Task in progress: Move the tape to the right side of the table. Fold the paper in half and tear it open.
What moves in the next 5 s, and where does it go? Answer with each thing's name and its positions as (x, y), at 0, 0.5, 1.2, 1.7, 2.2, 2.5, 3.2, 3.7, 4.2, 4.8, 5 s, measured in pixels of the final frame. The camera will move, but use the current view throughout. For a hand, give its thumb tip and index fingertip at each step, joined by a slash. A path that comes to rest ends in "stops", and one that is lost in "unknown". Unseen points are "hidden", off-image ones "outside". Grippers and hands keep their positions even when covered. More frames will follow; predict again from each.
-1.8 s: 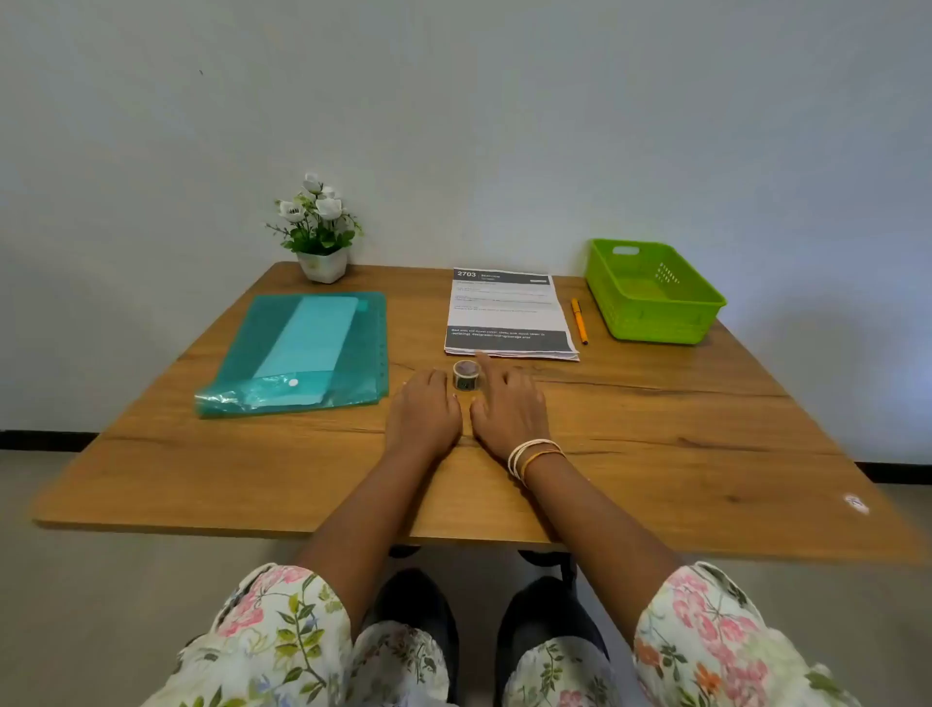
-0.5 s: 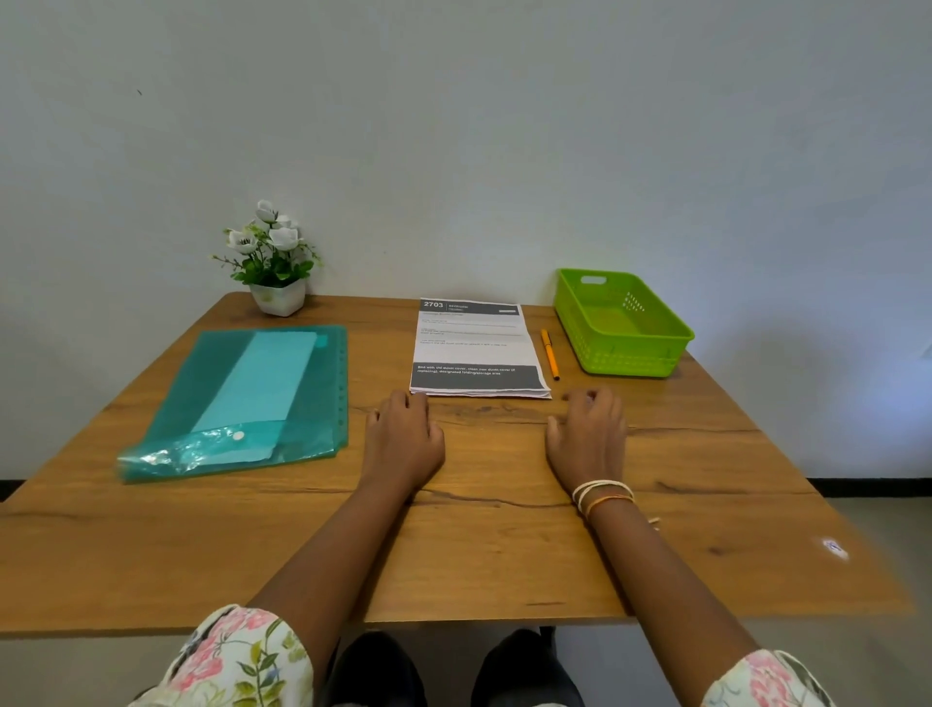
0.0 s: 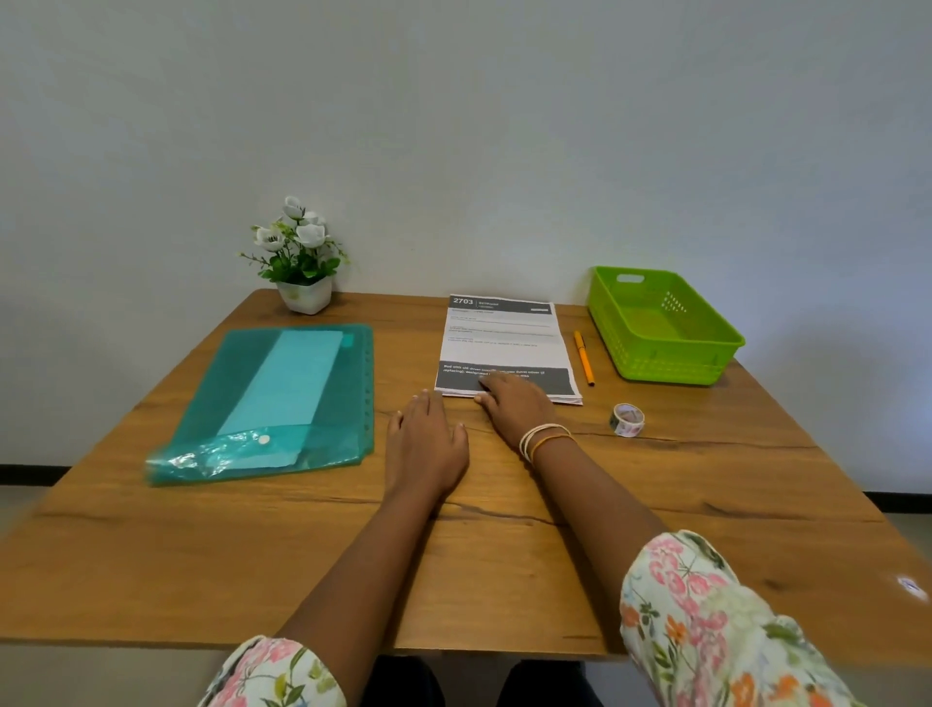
printed paper sheet: (505, 347) (496, 353) (502, 443) (518, 457) (536, 461) (551, 459) (550, 455) (553, 470) (545, 469) stops
left hand: (459, 417)/(434, 382) (452, 408)/(440, 393) (408, 425)/(415, 406) (418, 461)/(415, 441) (435, 465)/(444, 452) (427, 461)/(436, 451) (448, 466)/(454, 446) (457, 471)/(450, 439) (473, 487)/(482, 454) stops
right hand: (478, 391)/(483, 376) (499, 399)/(502, 403) (586, 468)/(566, 466) (645, 457)/(603, 455) (609, 432)/(609, 412) (488, 479)/(500, 445) (500, 472)/(504, 466) (485, 503)/(487, 470) (510, 506)/(544, 442) (474, 522)/(510, 472) (482, 514)/(506, 482)

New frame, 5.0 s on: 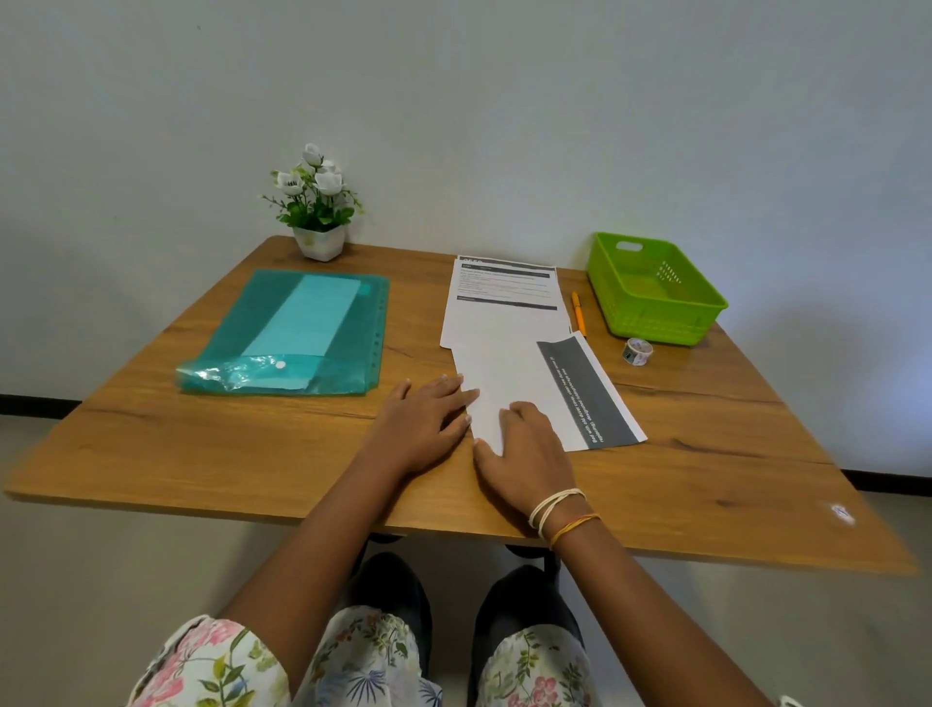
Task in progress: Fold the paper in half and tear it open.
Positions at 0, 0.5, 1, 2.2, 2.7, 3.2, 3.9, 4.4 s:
printed paper sheet: (533, 391) (535, 389) (552, 383) (557, 389) (557, 386) (548, 382) (527, 409) (521, 412)
left hand: (467, 411)/(476, 383) (461, 401)/(452, 363) (477, 397)/(460, 340) (515, 414)/(523, 389) (504, 414)/(514, 359) (522, 419)/(529, 367) (510, 417)/(516, 382) (486, 404)/(477, 367)
right hand: (477, 431)/(500, 409) (483, 437)/(490, 429) (547, 401)/(554, 383) (526, 426)/(563, 397) (516, 420)/(557, 399) (585, 393)/(593, 371) (537, 409)/(547, 369) (553, 416)/(569, 386)

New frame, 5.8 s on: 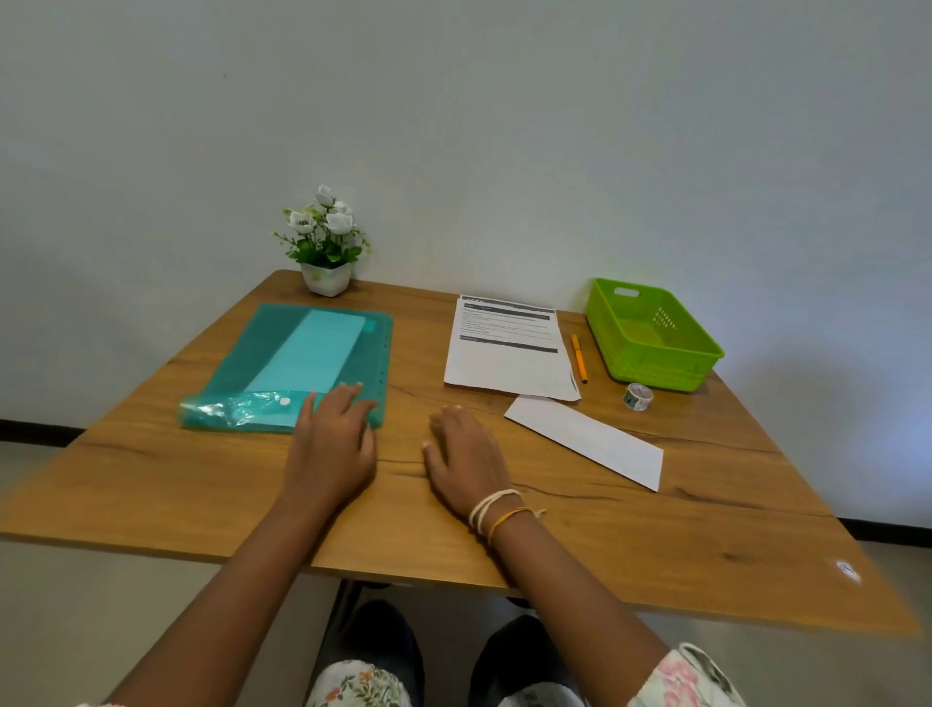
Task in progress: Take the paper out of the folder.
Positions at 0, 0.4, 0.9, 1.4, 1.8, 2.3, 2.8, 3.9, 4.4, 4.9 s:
teal plastic folder: (300, 366) (330, 367) (399, 363) (410, 365) (410, 371) (413, 376) (405, 376) (399, 367) stops
long white envelope: (307, 360) (307, 360) (307, 360) (307, 360) (307, 360) (307, 360) (399, 358) (398, 359) (489, 323) (521, 377)
left hand: (362, 432)/(365, 409) (374, 426)/(381, 396) (370, 406)/(365, 396) (363, 389)/(370, 388) (350, 378)/(364, 373) (382, 411)/(376, 395) (370, 393)/(371, 392) (370, 398)/(371, 399) (371, 404)/(368, 394) (371, 384)/(365, 423)
right hand: (426, 440)/(432, 416) (394, 407)/(403, 387) (458, 403)/(457, 380) (425, 404)/(426, 393) (440, 437)/(437, 429) (435, 424)/(445, 436) (427, 413)/(426, 408) (425, 411)/(438, 406) (563, 257)/(566, 258) (603, 387)/(615, 375)

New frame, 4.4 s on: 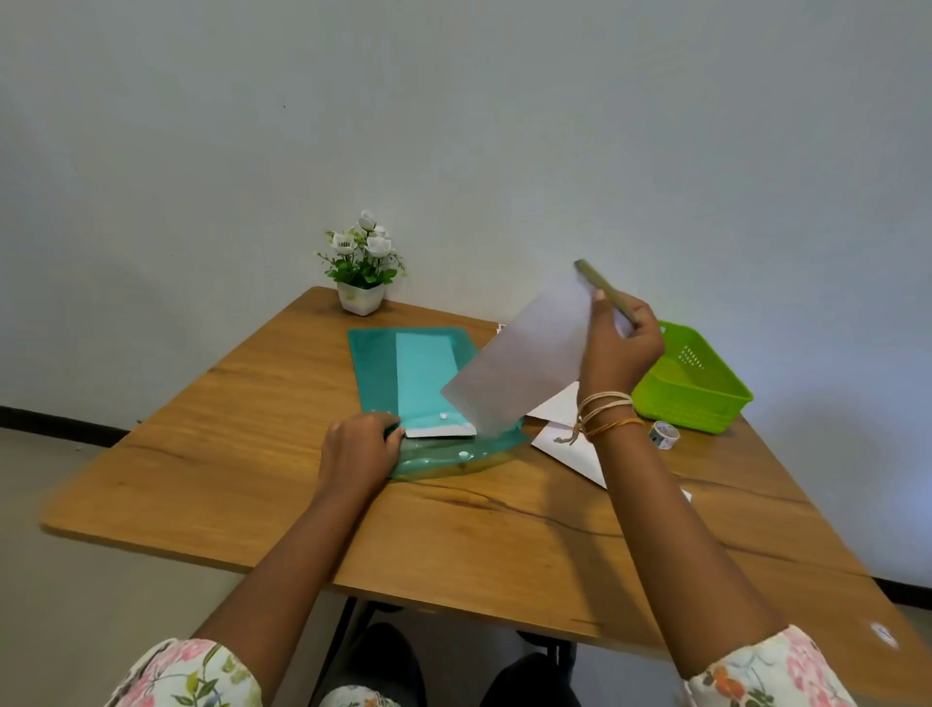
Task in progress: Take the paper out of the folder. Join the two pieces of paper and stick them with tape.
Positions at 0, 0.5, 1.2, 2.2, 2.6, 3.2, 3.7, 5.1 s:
printed paper sheet: (581, 456) (581, 456) (581, 456) (581, 456) (581, 456) (581, 456) (581, 456) (645, 520)
teal plastic folder: (422, 391) (427, 393) (426, 385) (363, 364) stops
long white envelope: (527, 356) (549, 408) (542, 415) (535, 418) (532, 414) (430, 411) (436, 404) (457, 404)
left hand: (400, 425)/(396, 415) (403, 406)/(393, 443) (400, 423)/(388, 401) (390, 427)/(385, 406) (397, 435)/(401, 421) (442, 436)/(450, 410) (502, 461)/(459, 423) (498, 444)/(494, 444)
right hand: (600, 295)/(603, 296) (630, 423)/(642, 412) (563, 444)/(594, 450) (429, 432)/(417, 409) (527, 428)/(542, 431) (444, 447)/(440, 446) (511, 470)/(501, 446) (575, 449)/(593, 465)

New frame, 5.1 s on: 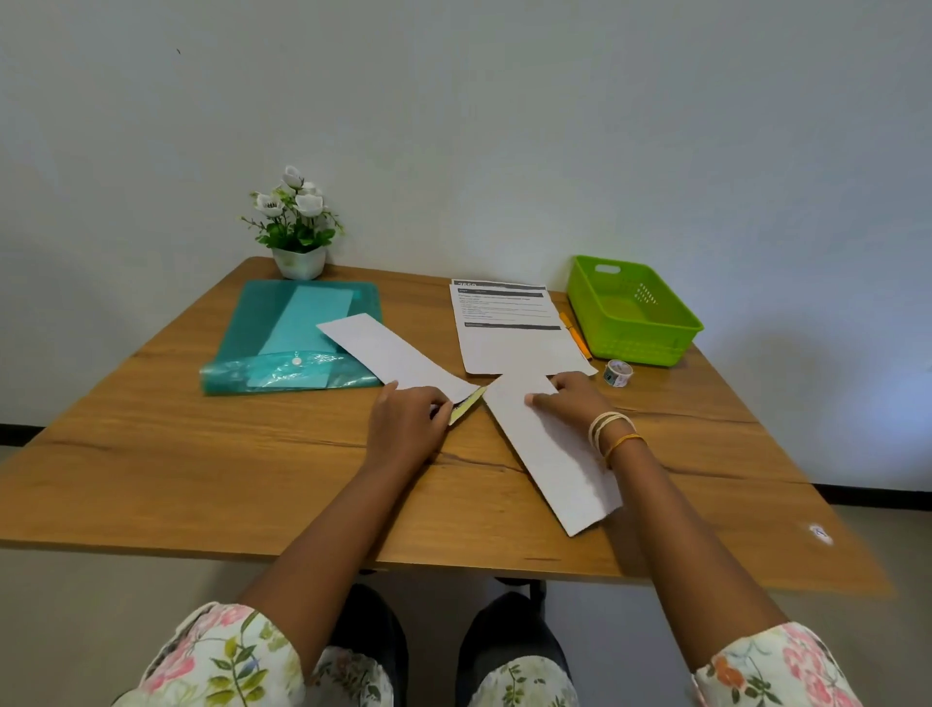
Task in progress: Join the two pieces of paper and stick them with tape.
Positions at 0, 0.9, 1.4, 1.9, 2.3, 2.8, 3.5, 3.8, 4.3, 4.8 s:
printed paper sheet: (553, 452) (524, 443) (514, 446) (498, 444) (476, 454) (488, 434) (442, 448) (428, 447) (398, 462) (397, 435)
long white envelope: (396, 361) (384, 359) (389, 357) (419, 357) (426, 353) (436, 354) (395, 371) (397, 370) (402, 373) (405, 373)
left hand: (446, 398)/(444, 398) (442, 396)/(441, 397) (437, 396)/(442, 395) (447, 392)/(433, 377) (442, 392)/(428, 372) (415, 373)/(403, 367) (398, 355)/(445, 372) (393, 357)/(430, 371) (394, 358)/(433, 375) (404, 354)/(439, 374)
right hand: (525, 395)/(543, 408) (499, 393)/(519, 393) (489, 402)/(506, 403) (469, 410)/(489, 410) (464, 413)/(487, 414) (474, 406)/(477, 416) (439, 435)/(453, 448) (437, 414)/(464, 431) (429, 473)/(419, 454) (424, 436)/(427, 431)

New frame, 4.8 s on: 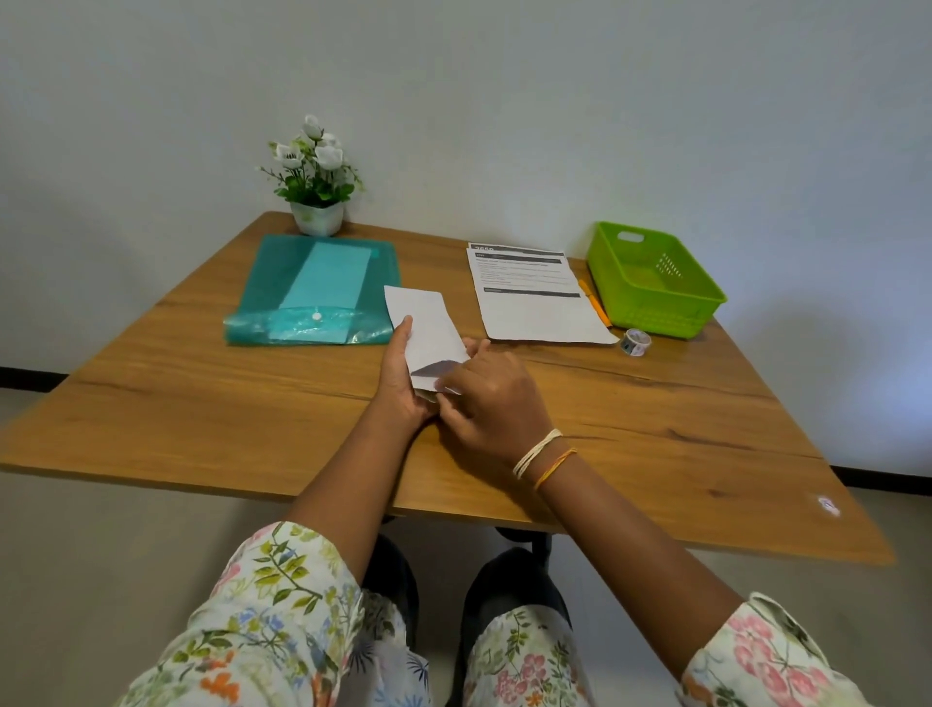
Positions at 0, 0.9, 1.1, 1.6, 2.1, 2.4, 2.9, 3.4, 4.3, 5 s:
long white envelope: (427, 331) (453, 328) (423, 324) (461, 335) (462, 335) (462, 336) (456, 335) (434, 331) (497, 342) (515, 378)
left hand: (425, 313)/(458, 334) (463, 325)/(487, 345) (462, 344)/(455, 344) (439, 355)/(433, 326) (472, 372)/(474, 357) (479, 390)/(487, 378) (475, 405)/(479, 367) (476, 405)/(478, 368) (394, 337)/(376, 312) (473, 366)/(477, 337)
right hand: (444, 392)/(446, 388) (476, 383)/(473, 380) (481, 393)/(474, 383) (474, 405)/(470, 374) (487, 386)/(484, 379) (488, 390)/(487, 385) (497, 391)/(498, 382) (477, 382)/(502, 371) (596, 358)/(585, 347) (556, 372)/(551, 353)

